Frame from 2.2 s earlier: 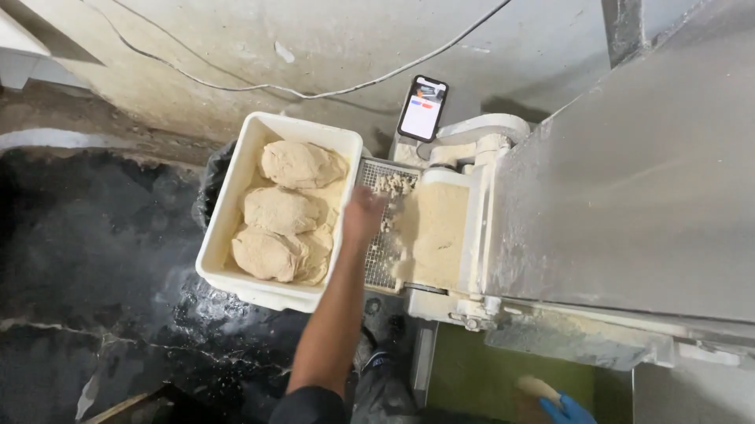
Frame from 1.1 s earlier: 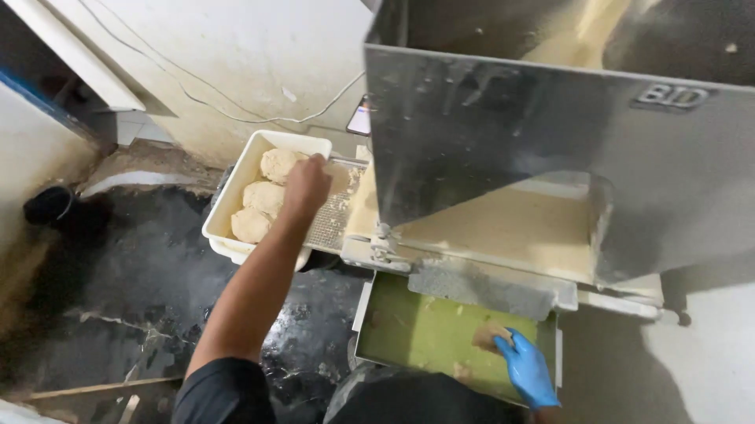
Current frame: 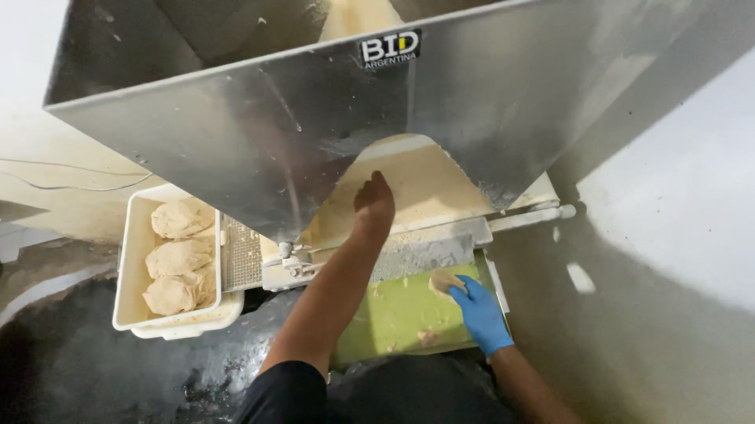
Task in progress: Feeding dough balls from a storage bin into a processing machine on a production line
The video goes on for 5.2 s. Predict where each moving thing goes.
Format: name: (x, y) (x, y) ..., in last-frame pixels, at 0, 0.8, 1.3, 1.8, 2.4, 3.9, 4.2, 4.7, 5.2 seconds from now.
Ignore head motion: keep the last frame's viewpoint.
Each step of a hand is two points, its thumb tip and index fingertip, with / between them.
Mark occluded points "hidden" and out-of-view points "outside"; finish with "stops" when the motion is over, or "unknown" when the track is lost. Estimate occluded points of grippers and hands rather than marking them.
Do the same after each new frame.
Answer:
breaded chicken cutlet: (368, 203) hidden hidden (278, 227) (262, 217) (156, 214) stops
breaded chicken cutlet: (445, 281) (420, 211) hidden hidden hidden hidden (254, 226) (253, 209) (228, 187)
breaded chicken cutlet: hidden hidden hidden (393, 309) hidden (367, 335) (388, 337) (382, 338) (403, 321)
left hand: (382, 194)/(379, 189) (320, 346)/(318, 337) (279, 352)/(277, 341) (279, 216)/(267, 215) (264, 218)/(257, 215) (195, 219)/(182, 210) (249, 218)/(252, 217) (234, 212)/(234, 210) (210, 178)/(213, 167)
right hand: (451, 288)/(452, 276) (434, 212)/(443, 196) (375, 313)/(373, 303) (408, 305)/(400, 306) (354, 322)/(351, 301) (368, 330)/(369, 330) (388, 331)/(391, 328) (386, 336)/(388, 342) (410, 310)/(406, 311)

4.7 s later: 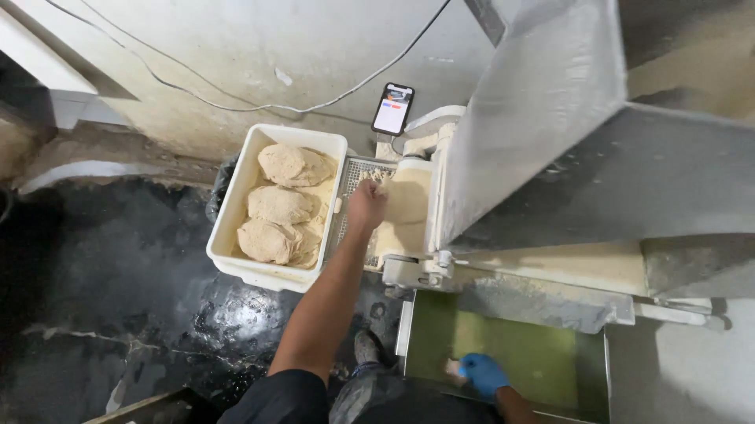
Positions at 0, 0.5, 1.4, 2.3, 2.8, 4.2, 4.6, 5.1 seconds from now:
breaded chicken cutlet: (399, 200) (409, 178) (450, 329) (465, 239) hidden (407, 210) (410, 205) (417, 199)
breaded chicken cutlet: (455, 369) (496, 367) (504, 366) (539, 359) (507, 344) hidden hidden hidden
left hand: (379, 195)/(378, 193) (398, 161)/(399, 149) (425, 310)/(425, 301) (494, 248)/(476, 245) (436, 340)/(441, 325) (406, 208)/(396, 201) (401, 206)/(398, 203) (398, 192)/(400, 192)
right hand: (461, 369)/(460, 376) (507, 358)/(502, 358) (511, 354)/(509, 357) (551, 357)/(542, 353) (526, 335)/(519, 331) (504, 335)/(504, 334) (541, 335)/(539, 343) (517, 352)/(528, 350)

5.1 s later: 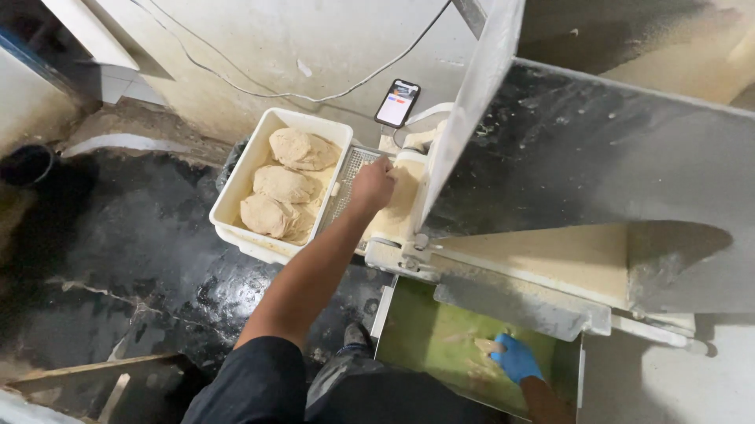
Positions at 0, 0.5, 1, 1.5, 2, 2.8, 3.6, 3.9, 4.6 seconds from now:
breaded chicken cutlet: (401, 186) (397, 187) (330, 143) (288, 183) (272, 180) stops
breaded chicken cutlet: hidden hidden hidden hidden (395, 215) (378, 161) (412, 290) (489, 228) hidden
small breaded chicken cutlet: (486, 347) (469, 341) (474, 360) (458, 359) (480, 349) (509, 344) (496, 361) (516, 363) (559, 367)
left hand: (386, 179)/(389, 179) (390, 161)/(389, 163) (312, 108)/(325, 111) (274, 167)/(279, 174) (390, 207)/(384, 205) (377, 149)/(371, 138) (409, 280)/(413, 263) (504, 236)/(506, 221) (438, 311)/(443, 295)
right hand: (491, 354)/(502, 353) (472, 349)/(482, 350) (471, 357)/(479, 356) (473, 360)/(478, 377) (485, 349)/(491, 363) (520, 337)/(523, 340) (504, 354)/(503, 353) (524, 360)/(524, 354) (584, 365)/(581, 354)

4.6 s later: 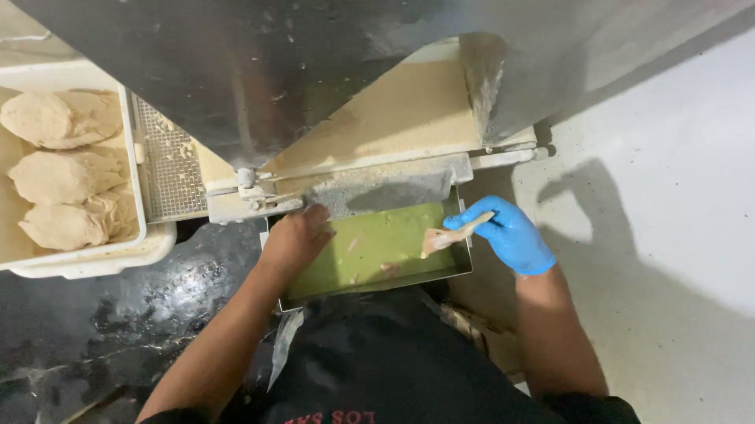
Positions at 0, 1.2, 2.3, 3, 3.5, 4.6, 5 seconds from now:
breaded chicken cutlet: hidden (227, 141) (212, 118) (89, 120) (84, 169) (44, 177) (44, 177)
small breaded chicken cutlet: (446, 237) hidden hidden hidden hidden (222, 139) (194, 113)
large chicken cutlet: hidden hidden (362, 260) (366, 264) (372, 274) (396, 249) (415, 247)
left hand: (326, 235)/(326, 217) (220, 126)/(200, 120) (187, 112)/(182, 95) (73, 100)/(66, 82) (47, 155)/(62, 154) (203, 146)/(200, 137) (153, 111)/(151, 86)
right hand: (465, 224)/(459, 216) (351, 205)/(347, 187) (383, 255)/(369, 249) (378, 269)/(384, 260) (376, 280)/(381, 264) (406, 244)/(412, 242) (426, 241)/(426, 234)

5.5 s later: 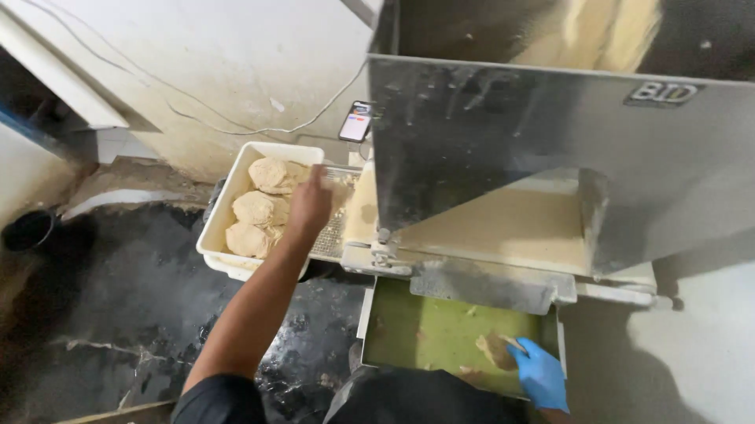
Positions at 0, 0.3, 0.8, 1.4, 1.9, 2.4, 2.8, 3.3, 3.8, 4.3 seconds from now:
small breaded chicken cutlet: (337, 194) (346, 275) (457, 221) (460, 209) (425, 209) (395, 209) (374, 208) (362, 220) (354, 191) (350, 189)
large chicken cutlet: (497, 349) (508, 341) (522, 344) (540, 312) (489, 309) (450, 244) (476, 198) stops
small raw chicken cutlet: hidden hidden hidden hidden hidden hidden hidden hidden (470, 356) (486, 348)
left hand: (315, 194)/(323, 174) (335, 254)/(338, 246) (457, 224)/(471, 215) (438, 280)/(444, 267) (383, 312)/(386, 301) (342, 227)/(340, 218) (371, 209)/(366, 197) (370, 208)/(359, 206) (357, 188)/(353, 187) (336, 179)/(348, 175)
right hand: (512, 344)/(505, 345) (505, 348)/(502, 345) (510, 338)/(510, 337) (528, 324)/(532, 333) (518, 334)/(521, 323) (519, 251)/(531, 242) (471, 241)/(475, 245) (458, 365)/(460, 357) (474, 355)/(470, 347) (483, 335)/(493, 343)

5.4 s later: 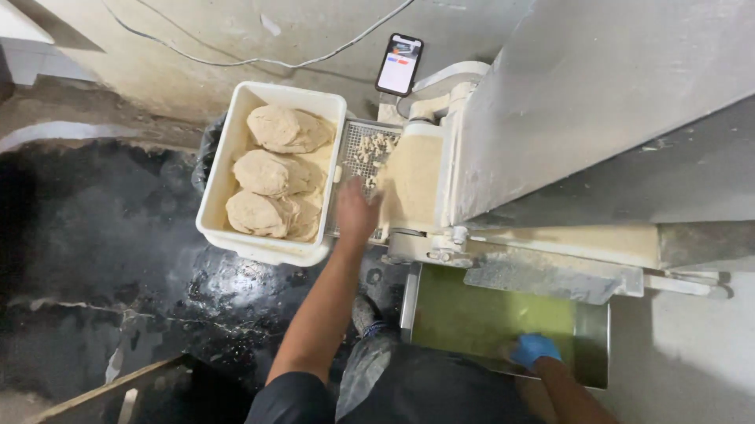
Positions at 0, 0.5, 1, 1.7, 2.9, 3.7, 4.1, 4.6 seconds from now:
large chicken cutlet: (399, 198) (407, 191) (412, 173) (429, 146) (487, 324) (471, 202) hidden hidden
small raw chicken cutlet: (510, 351) (507, 344) (505, 337) (508, 350) (518, 338) (541, 338) (555, 321) (574, 313)
left hand: (376, 192)/(351, 174) (400, 183)/(390, 184) (387, 164)/(386, 144) (407, 116)/(410, 82) (475, 289)/(484, 268) (497, 197)/(515, 186) (481, 275)/(481, 263) (442, 307)/(446, 294)
right hand: (502, 354)/(522, 351) (504, 354)/(513, 332) (493, 345)/(504, 342) (512, 345)/(511, 351) (526, 339)/(512, 337) (542, 339)/(536, 343) (563, 327)/(564, 314) (589, 320)/(585, 304)

